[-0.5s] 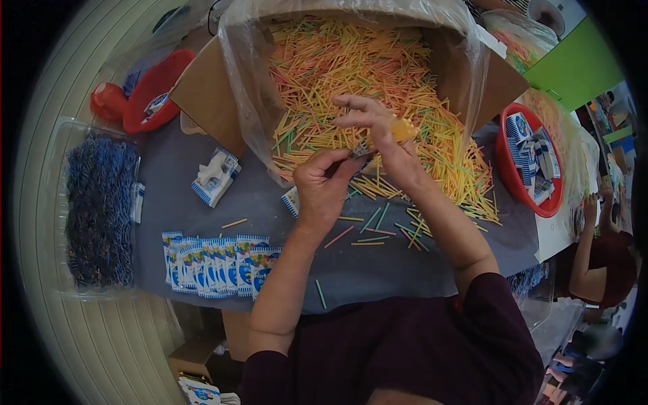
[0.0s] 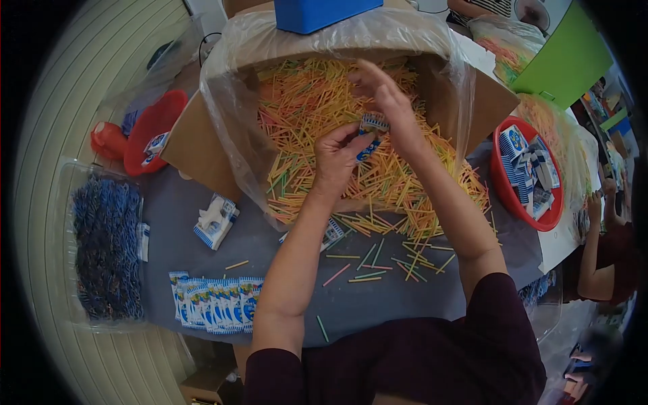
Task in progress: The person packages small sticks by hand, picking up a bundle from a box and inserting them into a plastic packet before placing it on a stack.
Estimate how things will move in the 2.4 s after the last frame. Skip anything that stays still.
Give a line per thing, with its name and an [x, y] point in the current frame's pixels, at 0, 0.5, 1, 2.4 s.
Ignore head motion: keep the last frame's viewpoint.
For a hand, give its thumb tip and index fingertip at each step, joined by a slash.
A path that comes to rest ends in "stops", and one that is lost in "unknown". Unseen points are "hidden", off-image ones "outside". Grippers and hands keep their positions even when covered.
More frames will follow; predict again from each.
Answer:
filled blue and white packet: [370, 136] [285, 299] [267, 305] [267, 305]
empty blue and white packet: [330, 234] [330, 234] [311, 229] [311, 237]
left hand: [371, 134]/[373, 123] [275, 286]/[275, 279] [318, 254]/[317, 241] [317, 253]/[315, 245]
right hand: [374, 92]/[353, 75] [375, 112]/[376, 102] [396, 97]/[383, 80] [379, 91]/[375, 98]

